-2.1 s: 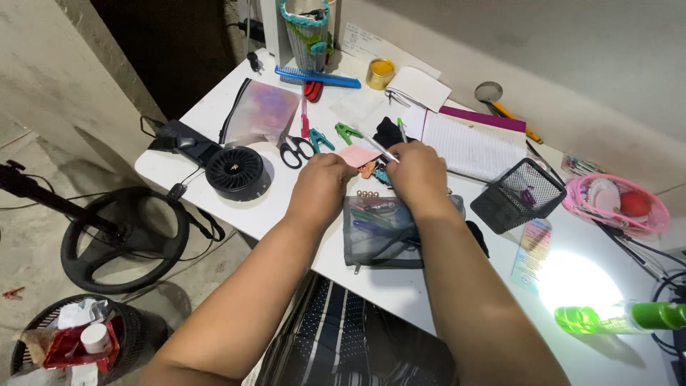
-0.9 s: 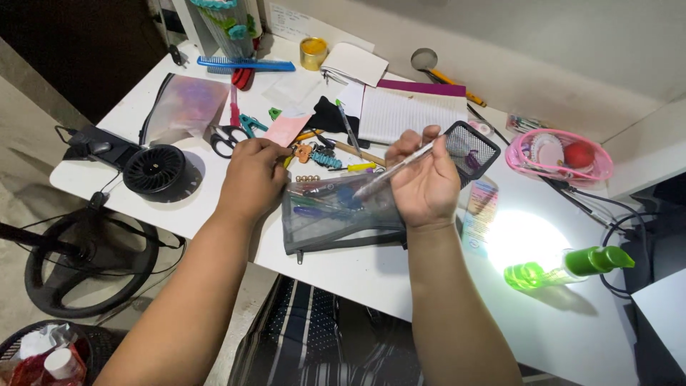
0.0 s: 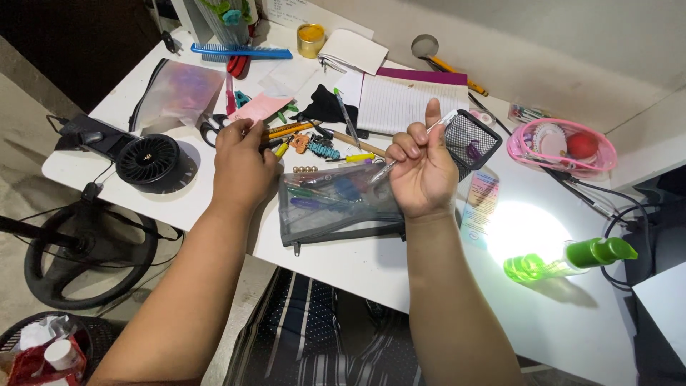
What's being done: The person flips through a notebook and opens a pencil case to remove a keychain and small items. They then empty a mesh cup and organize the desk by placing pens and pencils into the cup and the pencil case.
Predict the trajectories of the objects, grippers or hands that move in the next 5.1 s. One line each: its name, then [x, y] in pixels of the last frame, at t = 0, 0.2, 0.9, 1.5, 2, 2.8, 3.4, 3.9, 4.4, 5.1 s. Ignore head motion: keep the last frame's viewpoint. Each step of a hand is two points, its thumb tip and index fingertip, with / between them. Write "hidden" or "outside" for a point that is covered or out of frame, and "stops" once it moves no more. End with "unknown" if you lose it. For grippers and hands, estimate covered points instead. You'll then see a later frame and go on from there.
white pen: [413, 148] [414, 144] [444, 147] [467, 156] [466, 152] [383, 173] [393, 168] [459, 132] [435, 136] [460, 142]
lined notebook: [411, 104] [411, 104] [411, 104] [431, 61] [320, 89] [350, 110] [349, 110] [313, 102] [322, 114] [322, 114]
left hand: [267, 153]/[260, 122] [266, 154]/[252, 118] [373, 150]/[383, 137] [374, 82]/[377, 61] [289, 110]/[292, 107] [316, 156]/[312, 106] [312, 152]/[309, 103] [297, 116]/[292, 94] [304, 142]/[298, 106] [306, 216]/[302, 207]
right hand: [444, 126]/[432, 103] [448, 125]/[439, 95] [447, 129]/[460, 110] [520, 138]/[483, 138] [456, 137]/[463, 145] [353, 164]/[358, 160] [369, 163]/[372, 165] [447, 128]/[426, 132] [484, 137]/[419, 129] [474, 140]/[457, 138]

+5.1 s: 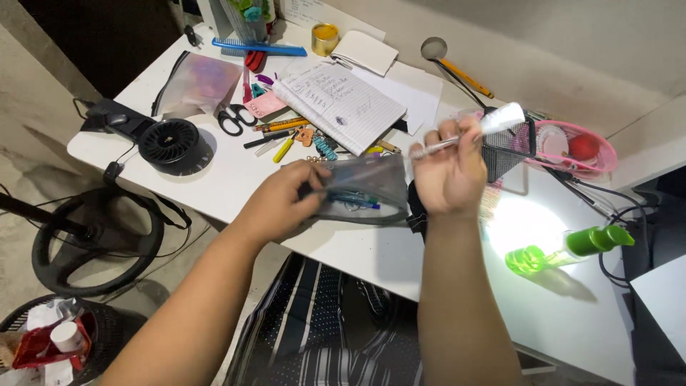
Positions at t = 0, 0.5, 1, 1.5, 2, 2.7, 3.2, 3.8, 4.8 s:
white pen: [467, 132] [381, 231] [371, 224] [361, 216] [352, 209] [340, 202] [335, 197] [350, 197] [350, 197]
gray mesh pencil case: [354, 191] [365, 216] [365, 216] [354, 209] [355, 214] [345, 215] [341, 208] [360, 210] [360, 210]
blue and orange keychain: [315, 142] [315, 142] [315, 142] [315, 142] [315, 142] [315, 142] [315, 142] [326, 148] [331, 149]
left hand: [320, 199]/[316, 191] [336, 203]/[331, 197] [339, 264]/[339, 226] [339, 265]/[338, 253] [352, 263]/[351, 250] [341, 250]/[344, 237] [340, 245]/[339, 236] [318, 148]/[319, 137] [320, 154]/[321, 144]
right hand: [481, 127]/[465, 126] [374, 216]/[375, 216] [380, 214]/[379, 213] [380, 223]/[383, 217] [379, 228]/[369, 217] [358, 246]/[356, 231] [348, 246]/[355, 239] [340, 257]/[349, 245] [337, 258]/[348, 245]

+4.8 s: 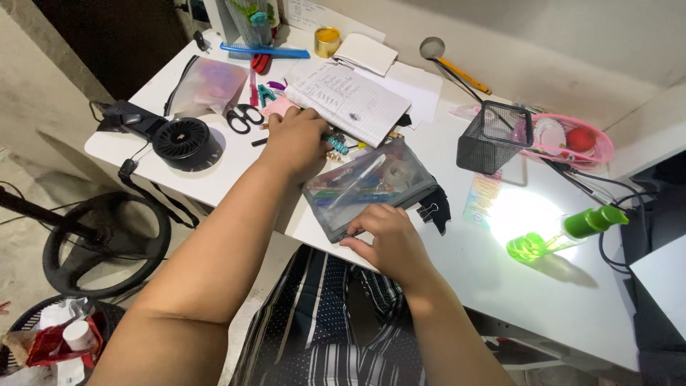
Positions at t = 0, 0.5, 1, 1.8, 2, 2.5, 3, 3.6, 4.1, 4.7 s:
blue and orange keychain: [337, 144] [330, 96] [355, 156] [369, 201] [376, 207] [372, 220] [366, 215] [370, 226] [393, 219] [384, 191]
left hand: [326, 149]/[327, 140] [315, 82]/[335, 97] [351, 163]/[364, 138] [352, 197]/[364, 173] [355, 209]/[364, 187] [381, 232]/[377, 210] [359, 229]/[357, 215] [366, 234]/[353, 227] [353, 221]/[346, 193] [345, 179]/[343, 170]
right hand: [343, 246]/[354, 233] [344, 246]/[355, 232] [362, 225]/[383, 199] [393, 202]/[395, 203] [400, 201]/[399, 199] [387, 198]/[395, 192] [401, 195]/[412, 185] [404, 194]/[414, 186] [422, 189]/[431, 182] [417, 177]/[424, 176]

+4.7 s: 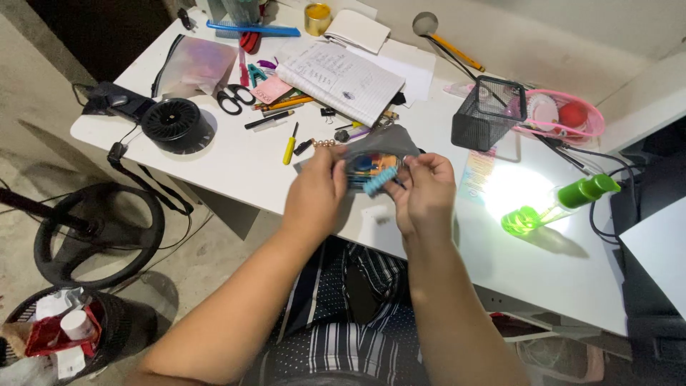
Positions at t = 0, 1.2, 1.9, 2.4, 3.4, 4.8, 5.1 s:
white pen: [361, 154] [361, 154] [361, 154] hidden hidden [381, 146] [378, 147]
gray mesh pencil case: [370, 163] [375, 162] [382, 166] [382, 166] [376, 159] [385, 164] [383, 165]
gold beaded hair clip: [325, 143] [325, 143] [353, 165] [374, 181] [436, 183] hidden hidden
left hand: [342, 162]/[339, 153] [355, 204]/[356, 186] [329, 149]/[335, 144] [368, 187]/[369, 160] [338, 188]/[339, 159] [345, 216]/[361, 173] [341, 209]/[362, 180]
right hand: [413, 159]/[421, 158] [355, 213]/[365, 193] [349, 237]/[358, 223] [379, 204]/[385, 185] [433, 184]/[432, 173] [336, 220]/[348, 210] [352, 206]/[357, 209]

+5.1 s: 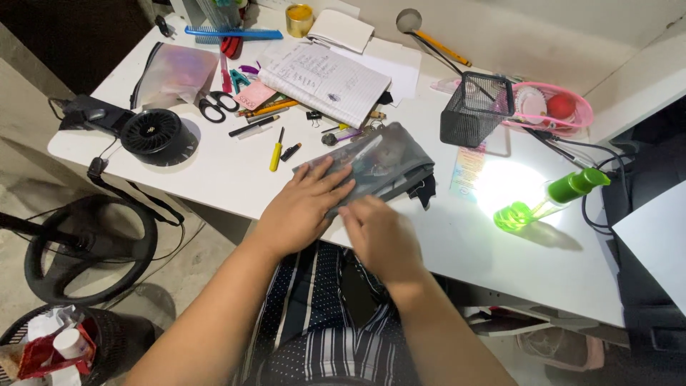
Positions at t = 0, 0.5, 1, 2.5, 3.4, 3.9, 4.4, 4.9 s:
white pen: [362, 153] [365, 160] hidden [385, 149] stops
lined notebook: [326, 83] [326, 83] [326, 83] [315, 55] [384, 34] stops
gray mesh pencil case: [373, 168] [376, 174] [383, 179] stops
black mesh pen cup: [476, 109] [476, 109] [476, 109] [476, 109] [476, 109] [491, 100] [383, 82] [371, 87]
metal key ring with charm: hidden [374, 127] [374, 127] [397, 125] [392, 129] [399, 108] stops
left hand: [333, 214]/[353, 184] [331, 219]/[362, 201] [364, 236]/[371, 221] [307, 82]/[279, 52] [355, 118]/[365, 100] [349, 123]/[363, 91] [379, 124]/[364, 48] [390, 124]/[356, 51]
right hand: [343, 211]/[348, 214] [441, 172]/[445, 183] [406, 129]/[407, 124] [403, 119]/[408, 121] [405, 127]/[399, 112] [450, 105]/[479, 76] [382, 118]/[382, 105] [476, 96]/[449, 102]

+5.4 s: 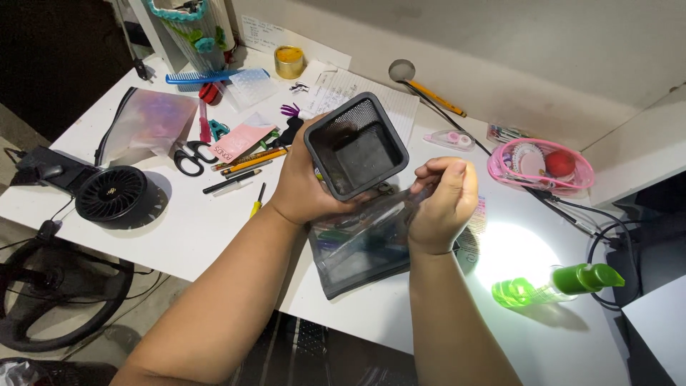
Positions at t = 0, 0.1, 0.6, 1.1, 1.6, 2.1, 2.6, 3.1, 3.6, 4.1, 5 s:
black mesh pen cup: [356, 148] [355, 150] [353, 157] [364, 157] [368, 152] [373, 155] [360, 134] [360, 132] [375, 136] [395, 126] [448, 157]
left hand: [370, 202]/[334, 118] [368, 204]/[333, 119] [335, 182]/[336, 117] [350, 178]/[334, 118] [354, 172]/[348, 109] [350, 164]/[360, 114] [337, 154]/[335, 95] [347, 159]/[327, 92] [355, 195]/[329, 106] [365, 186]/[341, 107] [346, 162]/[343, 113]
right hand: [462, 164]/[434, 167] [460, 165]/[432, 167] [402, 163]/[380, 152] [403, 162]/[371, 158] [407, 160]/[407, 137] [409, 159]/[425, 135] [350, 204]/[399, 130] [366, 184]/[373, 171] [358, 186]/[380, 132] [401, 161]/[421, 134] [436, 163]/[473, 138]

